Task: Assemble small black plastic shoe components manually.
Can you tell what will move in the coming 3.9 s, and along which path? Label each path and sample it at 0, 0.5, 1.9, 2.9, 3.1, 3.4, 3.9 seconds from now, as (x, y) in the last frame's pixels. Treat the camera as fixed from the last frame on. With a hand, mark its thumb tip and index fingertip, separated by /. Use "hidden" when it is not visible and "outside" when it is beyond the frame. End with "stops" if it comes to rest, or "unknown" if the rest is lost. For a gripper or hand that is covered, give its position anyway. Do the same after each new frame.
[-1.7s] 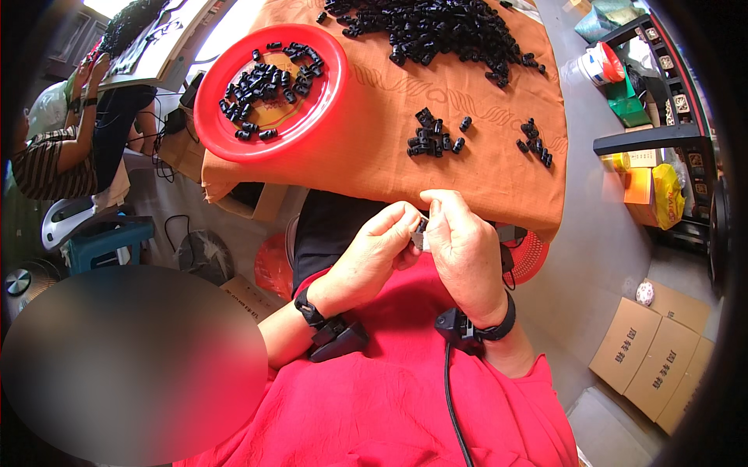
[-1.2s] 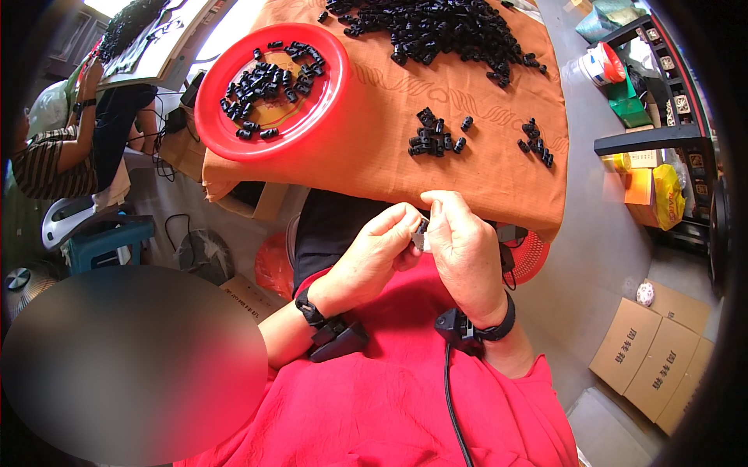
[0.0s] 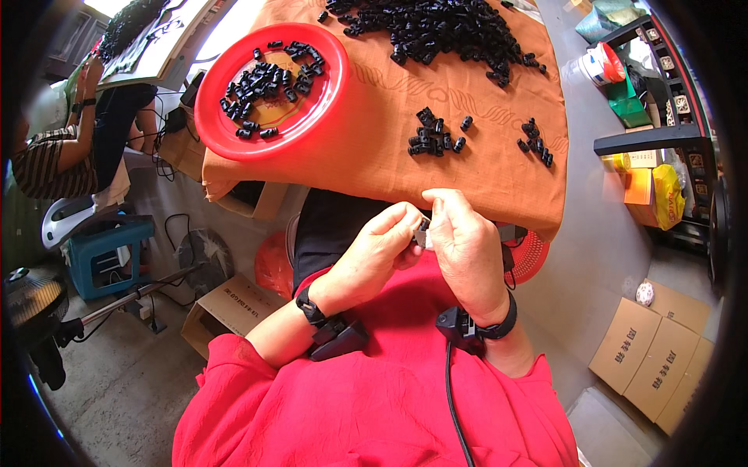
small metal blade: (424, 238) (426, 245) (431, 254) (426, 263) (429, 264) (431, 260) (424, 234)
left hand: (415, 213)/(420, 231) (406, 201)/(415, 219) (405, 190)/(429, 207) (412, 208)/(422, 220) (411, 208)/(424, 221) (412, 208)/(429, 221) (409, 203)/(422, 218)
right hand: (435, 213)/(432, 198) (429, 209)/(425, 204) (430, 221)/(438, 210) (425, 227)/(426, 211) (432, 220)/(427, 212) (433, 218)/(427, 210) (436, 206)/(436, 190)

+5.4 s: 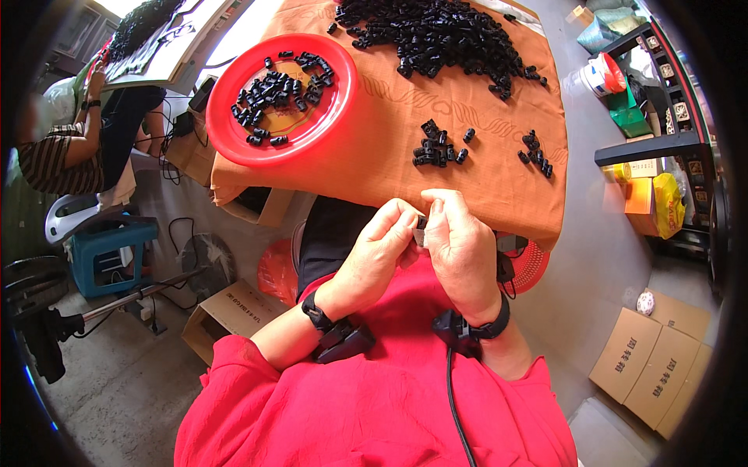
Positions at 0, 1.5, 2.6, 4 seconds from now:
small metal blade: (421, 237) (426, 271) (417, 274) (426, 245)
right hand: (434, 208)/(431, 199) (425, 239)/(424, 218) (418, 244)/(423, 211) (439, 210)/(440, 211)

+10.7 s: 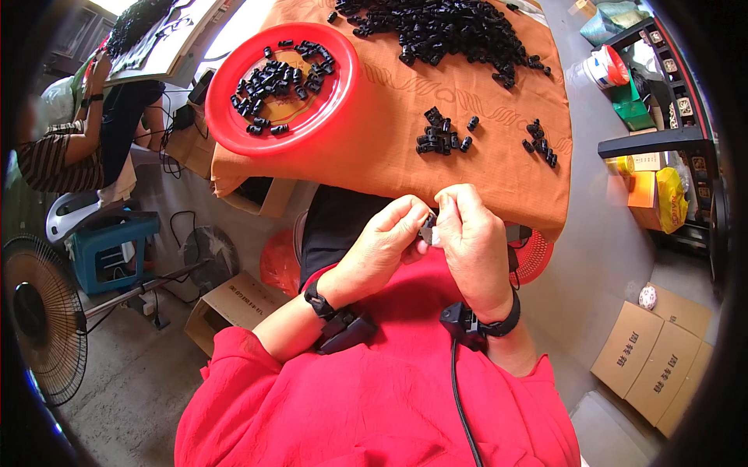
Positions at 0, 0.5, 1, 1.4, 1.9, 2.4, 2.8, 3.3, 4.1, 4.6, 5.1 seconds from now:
small black plastic part: (429, 221) (426, 218) (421, 219) (421, 220) (421, 219) (425, 218) (417, 225) (403, 195) hidden hidden hidden
small metal blade: (429, 235) (431, 231) (438, 244) (434, 247) (433, 247) (433, 228) (433, 248) (439, 236) (457, 221) (467, 217) (457, 242)
left hand: (420, 205)/(428, 223) (417, 204)/(425, 218) (417, 204)/(425, 220) (417, 201)/(422, 221) (417, 202)/(422, 219) (419, 201)/(428, 216) (416, 201)/(422, 219) (398, 177)/(406, 195) (398, 130)/(411, 103) (427, 147)/(433, 133) (442, 193)/(448, 185)
right hand: (445, 202)/(445, 205) (448, 200)/(448, 203) (438, 207)/(438, 207) (432, 209)/(434, 213) (436, 210)/(434, 215) (447, 195)/(448, 198) (424, 215)/(432, 211) (438, 199)/(438, 202) (463, 190)/(459, 191) (476, 183)/(468, 185) (458, 206)/(461, 184)

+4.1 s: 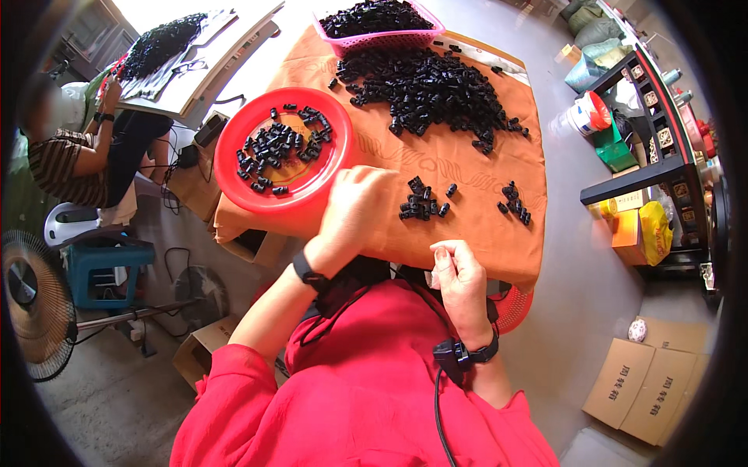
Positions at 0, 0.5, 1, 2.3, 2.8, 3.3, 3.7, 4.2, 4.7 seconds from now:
small black plastic part: hidden hidden (426, 257) (415, 277) (412, 276) stops
small metal blade: (432, 279) (441, 275) (430, 298) (413, 319) (409, 315) (410, 314) (421, 301) (410, 287) (409, 286)
left hand: (383, 196)/(395, 173) (408, 212)/(415, 199) (417, 256)/(424, 248) (405, 265)/(419, 272) (409, 264)/(421, 276) (402, 262)/(418, 271) (400, 259)/(413, 276) stops
right hand: (438, 252)/(434, 253) (449, 245)/(443, 247) (431, 267)/(435, 247) (411, 291)/(415, 262) (408, 292)/(416, 262) (409, 291)/(415, 263) (425, 271)/(425, 255) (423, 262)/(425, 245) (422, 261)/(423, 250)

